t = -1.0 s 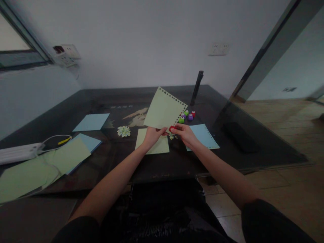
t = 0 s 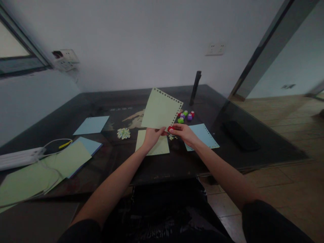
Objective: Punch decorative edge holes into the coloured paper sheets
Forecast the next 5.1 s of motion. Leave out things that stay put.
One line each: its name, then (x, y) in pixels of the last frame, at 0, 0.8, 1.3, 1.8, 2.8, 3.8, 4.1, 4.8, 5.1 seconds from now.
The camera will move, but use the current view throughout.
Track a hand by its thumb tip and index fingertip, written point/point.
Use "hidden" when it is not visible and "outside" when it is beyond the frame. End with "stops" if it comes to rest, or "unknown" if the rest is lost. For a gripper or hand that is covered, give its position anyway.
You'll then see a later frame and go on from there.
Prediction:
light green paper sheet: (160, 111) (157, 109) (159, 110) (160, 110) (163, 112) (171, 114) (173, 116) (173, 116) (182, 115)
small red craft punch: (171, 129) (175, 126) (177, 126) (177, 127) (182, 119) (190, 117) hidden hidden hidden
left hand: (165, 128)/(166, 128) (162, 126)/(163, 130) (163, 126)/(163, 130) (164, 127)/(164, 131) (161, 127)/(159, 132) (164, 127)/(161, 132) (165, 127)/(163, 132) (160, 124)/(159, 126) (167, 121)/(161, 118)
right hand: (169, 131)/(169, 128) (175, 122)/(172, 126) (179, 118)/(174, 128) (175, 121)/(175, 129) (178, 123)/(179, 118) (187, 120)/(186, 118) (190, 109)/(187, 114) (185, 115)/(187, 116) (195, 115)/(196, 111)

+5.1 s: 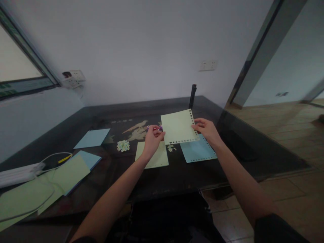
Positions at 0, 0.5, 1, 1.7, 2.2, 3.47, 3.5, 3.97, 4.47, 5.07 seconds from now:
light green paper sheet: (179, 127) (200, 145) (198, 148) (197, 148) (192, 150) stops
light green paper sheet: (155, 156) (155, 156) (155, 156) (155, 156) (155, 156) (155, 156) (155, 156) (155, 156) (147, 155) (146, 153)
left hand: (165, 133)/(160, 130) (185, 147)/(183, 144) (184, 151)/(184, 147) (185, 151)/(186, 150) (187, 150)/(189, 148) (147, 148)/(146, 142) (147, 148)/(146, 142) (147, 148)/(145, 141) (147, 148)/(145, 142) (144, 141)/(142, 136)
right hand: (191, 126)/(192, 123) (208, 141)/(207, 138) (207, 144)/(205, 141) (207, 145)/(205, 144) (209, 139)/(208, 139) (160, 145)/(161, 141) (160, 145)/(160, 140) (162, 143)/(161, 140) (161, 142)/(161, 139) (160, 138)/(161, 140)

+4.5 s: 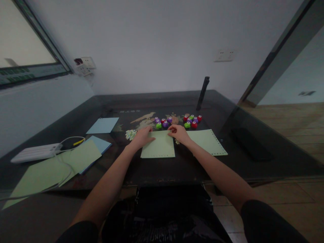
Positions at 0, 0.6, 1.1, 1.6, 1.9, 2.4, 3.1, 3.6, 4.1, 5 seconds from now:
light green paper sheet: (158, 144) (158, 141) (164, 127) (161, 118) (162, 118) (164, 119) (167, 116) (187, 110) (191, 112) (192, 110)
left hand: (154, 138)/(153, 133) (152, 132)/(150, 127) (154, 130)/(154, 134) (152, 125)/(151, 131) (153, 126)/(153, 131) (154, 127)/(154, 132) (154, 125)/(155, 130) (155, 132)/(157, 133) (158, 124)/(159, 121) (163, 119)/(164, 116)
right hand: (169, 135)/(168, 131) (168, 130)/(169, 132) (177, 119)/(179, 120) (171, 127)/(171, 127) (171, 127)/(171, 127) (170, 129)/(170, 130) (171, 127)/(171, 128) (188, 122)/(187, 123) (191, 123)/(190, 125) (191, 123)/(190, 123)

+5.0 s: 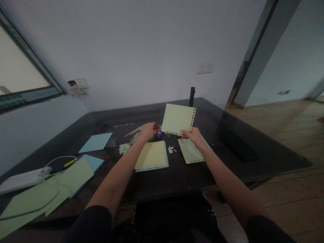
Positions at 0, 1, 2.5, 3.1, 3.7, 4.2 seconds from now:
light green paper sheet: (178, 120) (178, 119) (173, 123) stops
small red craft punch: (155, 127) (163, 141) (161, 138) stops
left hand: (156, 130)/(157, 127) (165, 142)/(165, 138) (163, 139)/(162, 138) stops
right hand: (181, 131)/(181, 132) (179, 133)/(179, 132) (174, 137)/(176, 138) stops

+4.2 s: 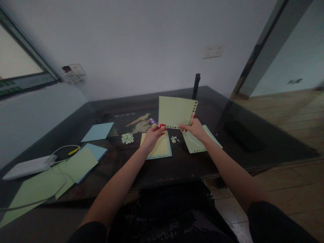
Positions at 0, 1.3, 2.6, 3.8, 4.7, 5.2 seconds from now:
light green paper sheet: (177, 113) (177, 112) (178, 112) (183, 107) (183, 107) (194, 99)
small red craft punch: (163, 127) (162, 127) (163, 127) (171, 134) (171, 135) (171, 130)
left hand: (165, 128)/(165, 126) (164, 127)/(165, 126) (165, 127)/(165, 126) (175, 136)/(174, 131) (173, 139)/(174, 132) (173, 132)/(173, 126)
right hand: (179, 127)/(181, 128) (179, 126)/(181, 128) (180, 126)/(181, 128) (183, 122)/(184, 123) (183, 121)/(184, 122) (191, 114)/(191, 114)

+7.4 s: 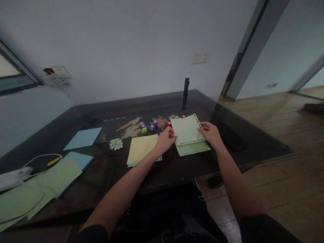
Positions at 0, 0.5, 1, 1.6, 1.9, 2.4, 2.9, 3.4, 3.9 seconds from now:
light green paper sheet: (188, 130) (190, 140) stops
left hand: (176, 137)/(173, 135) (178, 145)/(177, 142) (179, 147)/(179, 145) (184, 150)/(182, 146) (187, 158)/(186, 149) (185, 155)/(186, 149) (169, 142)/(170, 137) (144, 144)/(141, 134) (145, 146)/(142, 137)
right hand: (198, 129)/(198, 125) (200, 135)/(198, 132) (201, 135)/(199, 132) (201, 136)/(200, 133) (199, 135)/(199, 133) (198, 136)/(197, 133) (195, 132)/(194, 129) (151, 140)/(152, 135) (153, 140)/(153, 135)

